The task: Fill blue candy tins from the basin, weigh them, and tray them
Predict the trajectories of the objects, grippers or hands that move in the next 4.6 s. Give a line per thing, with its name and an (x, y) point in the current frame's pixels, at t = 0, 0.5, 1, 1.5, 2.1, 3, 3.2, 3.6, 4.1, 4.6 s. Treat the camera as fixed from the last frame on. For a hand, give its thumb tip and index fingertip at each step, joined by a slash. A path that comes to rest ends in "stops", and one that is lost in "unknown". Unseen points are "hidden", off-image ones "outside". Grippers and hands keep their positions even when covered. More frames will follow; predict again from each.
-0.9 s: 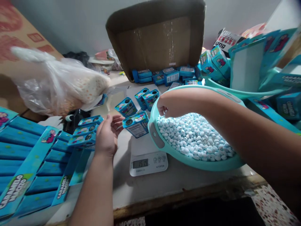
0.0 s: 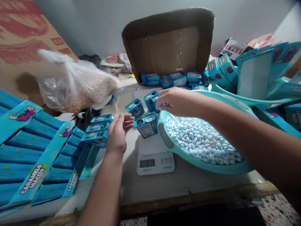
left hand: (122, 112)/(129, 116) (124, 113)/(132, 117) (124, 113)/(132, 117) (127, 113)/(134, 118) (128, 114)/(133, 118) (126, 114)/(131, 116) (121, 116)/(123, 114) (145, 134)/(140, 124) (144, 131)/(141, 125) (142, 130)/(143, 125)
right hand: (162, 107)/(162, 113) (140, 117)/(138, 122) (141, 115)/(137, 118) (159, 101)/(155, 104) (162, 107)/(158, 111) (156, 113)/(153, 118) (152, 121)/(149, 128) (148, 118)/(139, 119) (147, 126)/(139, 127) (147, 127)/(142, 127)

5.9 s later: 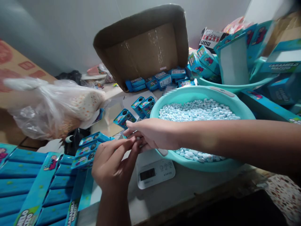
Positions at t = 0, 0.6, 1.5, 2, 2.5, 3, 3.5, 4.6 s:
left hand: (136, 144)/(136, 142) (139, 144)/(138, 138) (121, 138)/(119, 134) (124, 137)/(122, 132) (119, 138)/(117, 133) (77, 150)/(92, 137) (109, 142)/(113, 134) (111, 137)/(115, 132)
right hand: (118, 129)/(127, 136) (108, 126)/(120, 137) unknown

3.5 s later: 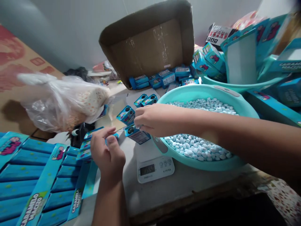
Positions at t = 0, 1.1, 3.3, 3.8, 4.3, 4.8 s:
blue candy tin: (138, 134) (138, 134) (77, 173) (89, 168) (81, 166) (81, 166)
blue candy tin: (127, 116) (127, 116) (127, 116) (127, 116) (127, 116) (127, 123)
left hand: (111, 136)/(115, 129) (112, 131)/(117, 127) (94, 149)/(81, 168) (109, 158)/(68, 164) unknown

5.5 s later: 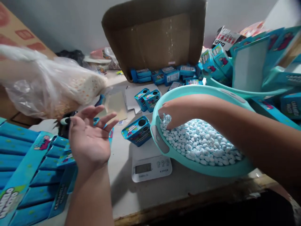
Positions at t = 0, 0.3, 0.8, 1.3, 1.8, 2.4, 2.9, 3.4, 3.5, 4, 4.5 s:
handful of blue-white candies: (166, 119) (168, 120) (170, 107) (163, 110) (156, 108) (150, 111) (148, 116) (147, 117) stops
left hand: (80, 114)/(95, 111) (93, 116)/(87, 113) (87, 116)/(93, 116) (95, 116)/(106, 118) (104, 115)/(113, 118) (109, 115)/(116, 118) (108, 115)/(116, 119) (109, 114)/(116, 119) (109, 114)/(117, 119) (110, 115)/(119, 120) (110, 115)/(120, 120)
right hand: (169, 127)/(162, 119) (175, 129)/(166, 122) (170, 113)/(167, 111) (161, 115)/(159, 112) (150, 113)/(149, 115) (146, 116)/(144, 119) (145, 120)/(141, 121) (143, 120)/(140, 121) stops

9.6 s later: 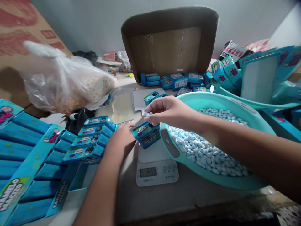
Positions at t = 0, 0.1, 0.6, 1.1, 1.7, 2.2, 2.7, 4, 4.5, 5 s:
handful of blue-white candies: (148, 115) (149, 116) (157, 118) (157, 120) (162, 112) (167, 106) (175, 118) (161, 110) (163, 119) (172, 122)
right hand: (145, 123)/(146, 115) (149, 123)/(146, 116) (157, 122)/(147, 121) (159, 123)/(139, 118) (160, 121)/(135, 125) (172, 108)/(162, 110) (177, 122)/(174, 121) (160, 112)/(158, 116) (155, 123)/(145, 118) (174, 126)/(173, 126)

